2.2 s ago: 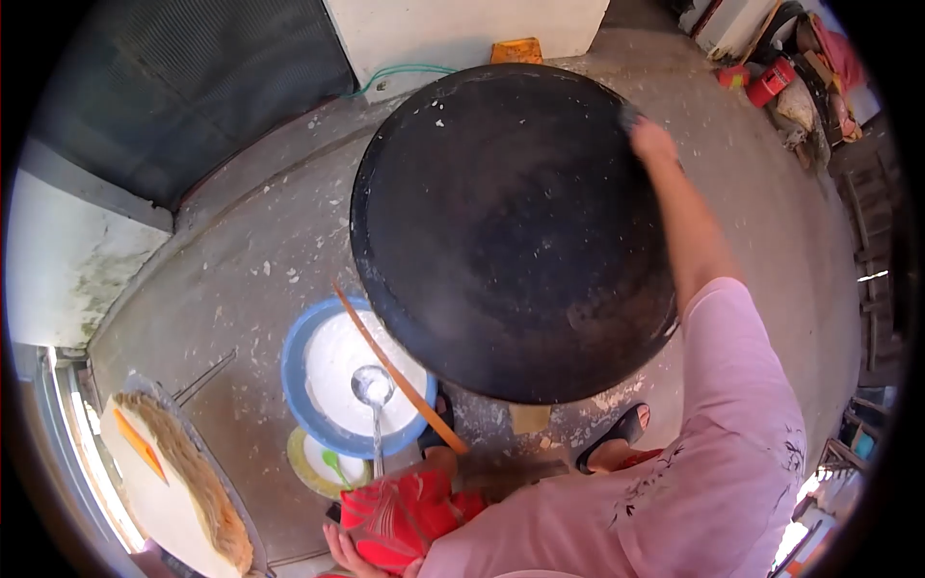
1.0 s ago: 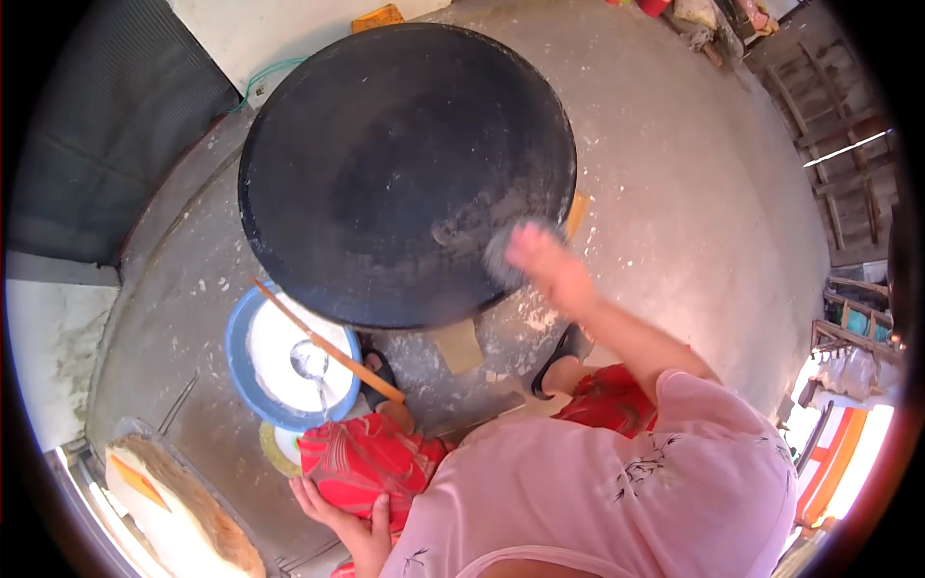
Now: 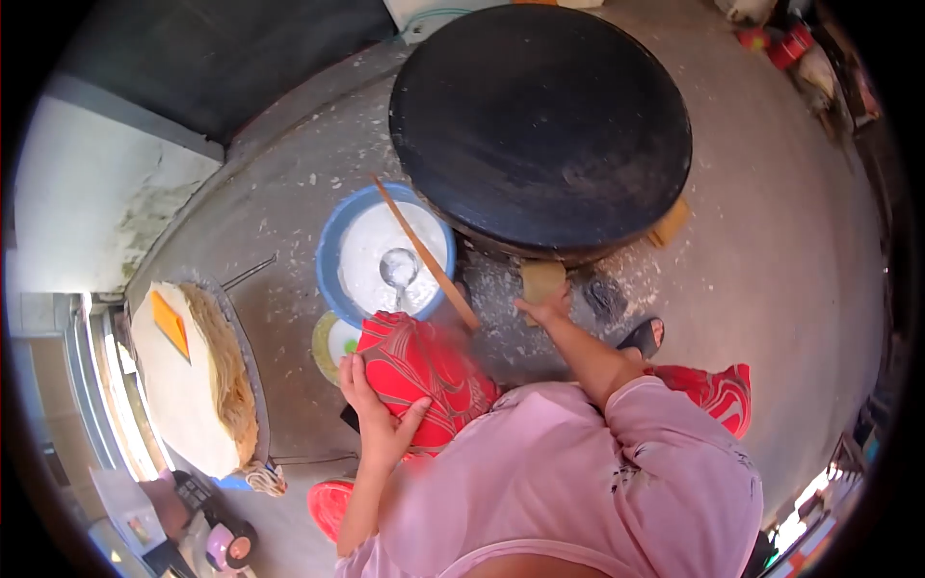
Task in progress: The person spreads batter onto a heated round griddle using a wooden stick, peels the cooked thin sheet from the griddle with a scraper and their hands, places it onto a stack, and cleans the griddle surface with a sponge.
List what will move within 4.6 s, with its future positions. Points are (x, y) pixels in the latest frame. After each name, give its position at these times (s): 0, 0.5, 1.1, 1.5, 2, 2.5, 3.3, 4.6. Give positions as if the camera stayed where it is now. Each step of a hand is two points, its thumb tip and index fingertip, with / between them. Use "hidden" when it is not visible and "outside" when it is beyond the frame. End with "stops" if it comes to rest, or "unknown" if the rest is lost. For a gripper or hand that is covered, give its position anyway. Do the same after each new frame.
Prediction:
tan rectangular sponge: (543, 288) (587, 210) (512, 55) (630, 62) (651, 96) (378, 75) (396, 64) (531, 327)
left hand: (425, 401)/(355, 359) (417, 403)/(347, 358) (432, 391)/(353, 347) (424, 396)/(346, 355) (389, 387)/(327, 362) (397, 375)/(357, 351) (417, 406)/(357, 381) (428, 411)/(353, 382)
right hand: (524, 302)/(563, 283) (593, 260)/(589, 213) (536, 91)/(531, 68) (631, 83)/(631, 69) (662, 110)/(662, 86) (397, 74)/(395, 68) (427, 73)/(411, 67) (491, 395)/(479, 370)

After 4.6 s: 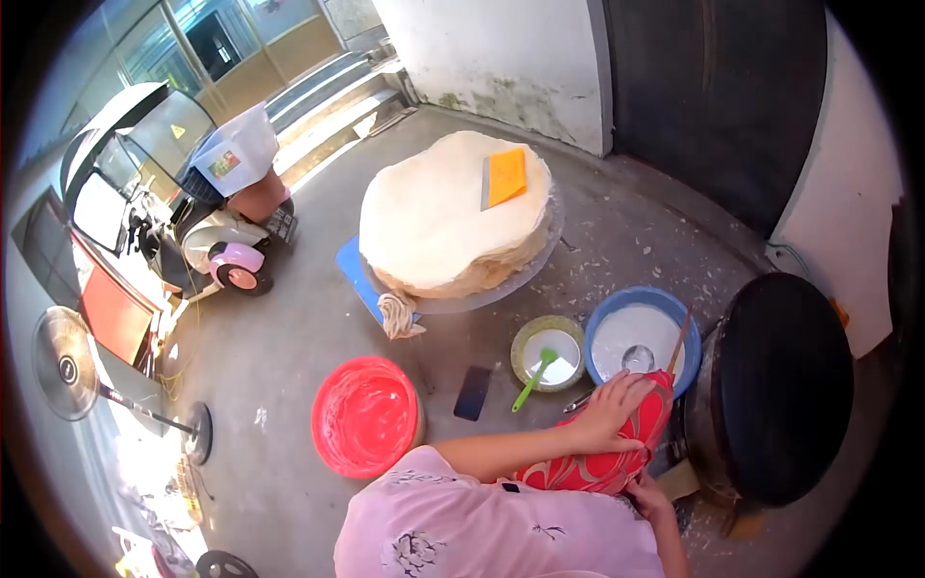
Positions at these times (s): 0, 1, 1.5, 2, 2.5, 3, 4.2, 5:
long wooden spreading stick: (676, 351) (676, 351) (676, 351) (697, 325) (693, 413) (686, 360) (586, 359) (616, 362)
left hand: (636, 444)/(648, 382) (634, 429)/(640, 369) (636, 426)/(644, 367) (639, 433)/(652, 376) (646, 436)/(659, 380) (564, 389)/(557, 361) (530, 391)/(528, 395) (534, 402)/(523, 386)
right hand: (623, 482)/(623, 464) (644, 430)/(648, 426) (644, 406)/(642, 398) (689, 424)/(693, 413) (698, 489)/(700, 481) (717, 436)/(726, 416) (612, 382)/(604, 378) (661, 384)/(653, 371)

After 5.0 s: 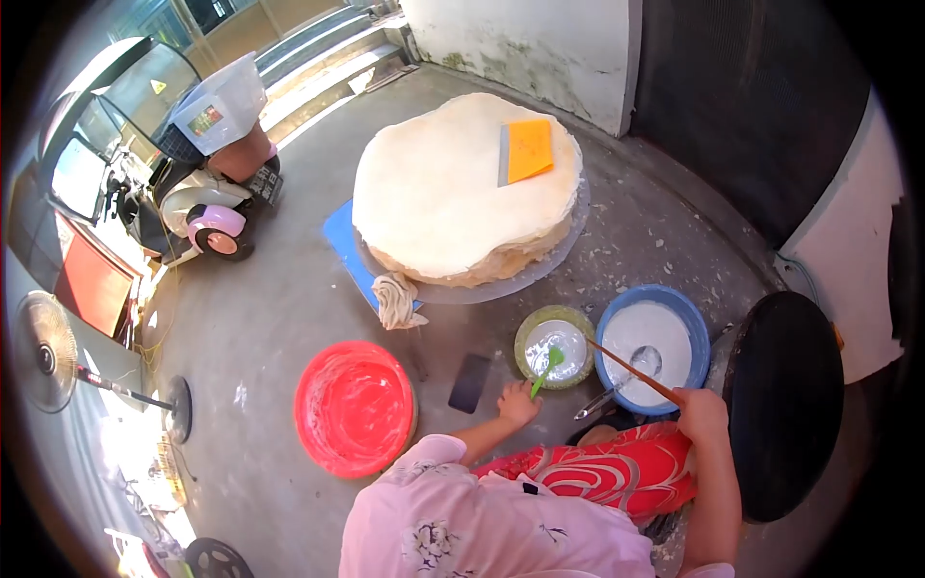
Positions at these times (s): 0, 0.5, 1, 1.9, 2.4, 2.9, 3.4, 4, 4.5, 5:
long wooden spreading stick: (639, 376) (715, 367) (760, 427) (772, 454) (763, 463) (764, 464) (765, 459) (765, 465) (756, 461) (753, 455)
beige cloth towel: (396, 299) (396, 299) (398, 301) (524, 496) outside hidden hidden hidden hidden (575, 535)
left hand: (539, 402)/(527, 382) (537, 422)/(534, 396) (388, 293)/(373, 298) (511, 537)/(552, 460) unknown
right hand: (685, 407)/(678, 392) (742, 446)/(742, 426) (754, 496)/(759, 480) (751, 505)/(757, 490) (743, 509)/(750, 493) (736, 515)/(745, 497) (733, 515)/(741, 498) stops

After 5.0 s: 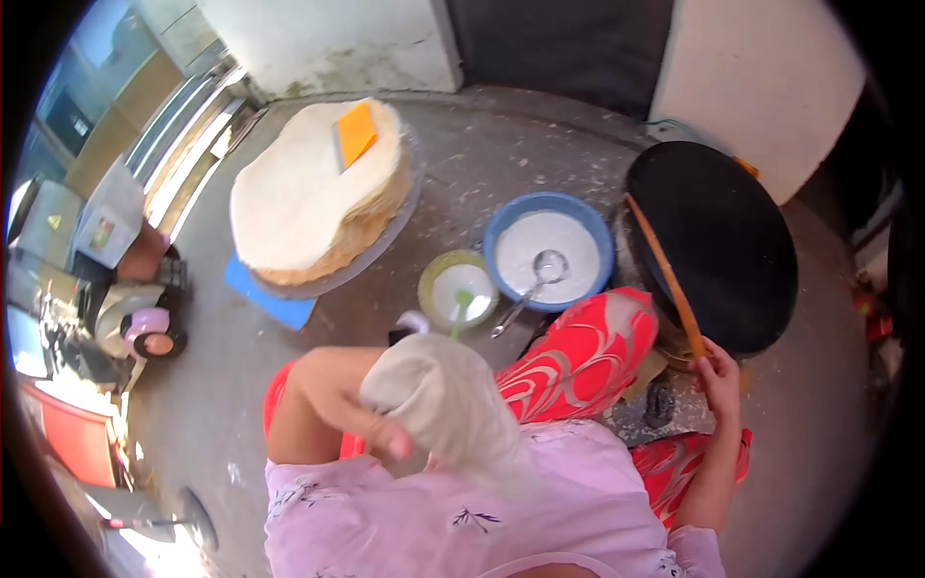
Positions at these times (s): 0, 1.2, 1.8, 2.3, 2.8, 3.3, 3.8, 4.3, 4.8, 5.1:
beige cloth towel: (448, 405) (298, 313) stops
metal ladle: (529, 293) (529, 293) (548, 285) (551, 250) (544, 270) (551, 268) (554, 256) (547, 270) (554, 280) (544, 243)
left hand: (404, 453)/(445, 428) (353, 298)/(334, 281) (541, 286)/(553, 304) (531, 284)/(530, 291) (518, 286)/(512, 290) (527, 282)/(522, 286) (535, 277)/(541, 283) (521, 284)/(515, 287) (536, 290)/(543, 300) (516, 262)/(528, 274)

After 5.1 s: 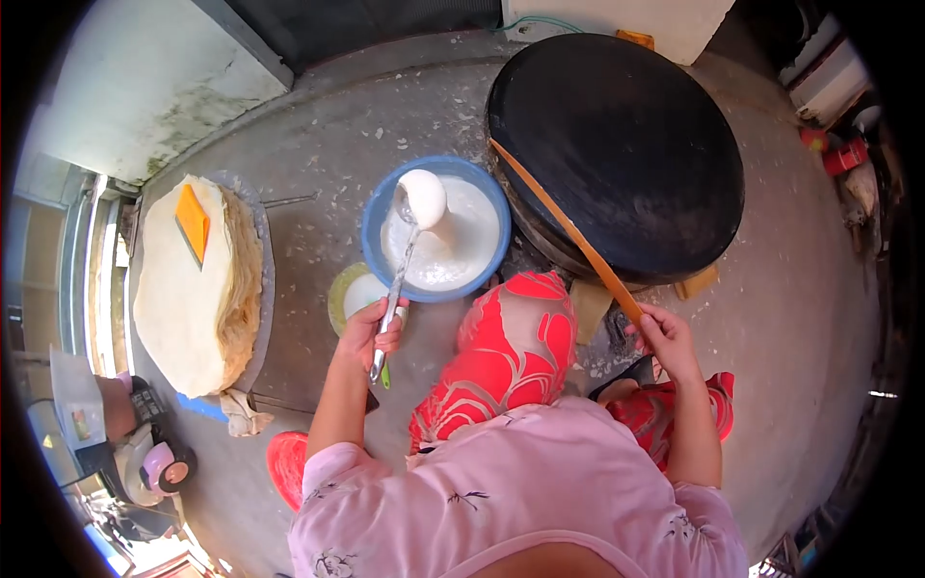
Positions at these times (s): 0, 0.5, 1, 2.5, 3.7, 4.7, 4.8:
long wooden spreading stick: (568, 228) (597, 239) (629, 175) (585, 103) (592, 100) (633, 73) (637, 91)
metal ladle: (405, 260) (373, 206) (512, 101) outside (444, 220) stops
left hand: (384, 298)/(404, 302) (355, 263)/(382, 261) (499, 148)/(509, 148) (513, 41)/(549, 31) (426, 262)/(445, 249) stops
right hand: (643, 318)/(634, 306) (645, 338)/(647, 313) (672, 277)/(677, 244) (632, 174)/(622, 143) (626, 162)/(620, 135) (652, 134)/(652, 110) (647, 143)/(650, 120)

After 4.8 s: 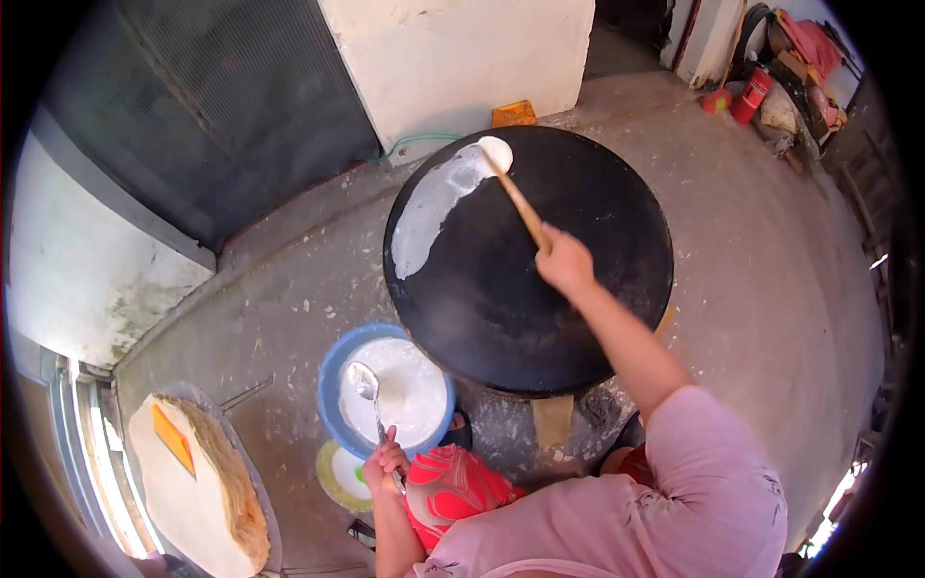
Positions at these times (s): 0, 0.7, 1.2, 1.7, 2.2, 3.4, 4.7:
long wooden spreading stick: (519, 201) (541, 207) (548, 186) (619, 186) (582, 197) (542, 236) (504, 372)
metal ladle: (377, 418) (377, 415) (382, 415) (356, 412) (366, 410) (368, 417) (360, 427)
left hand: (381, 442)/(391, 426) (379, 439)/(390, 425) (381, 440)/(392, 426) (359, 441)/(369, 425) (369, 445)/(383, 424) (374, 444)/(390, 429) (367, 449)/(383, 435)
right hand: (546, 253)/(541, 226) (565, 267)/(567, 233) (568, 244)/(570, 212) (641, 227)/(635, 212) (617, 224)/(606, 215) (585, 274)/(579, 262) (569, 424)/(563, 404)

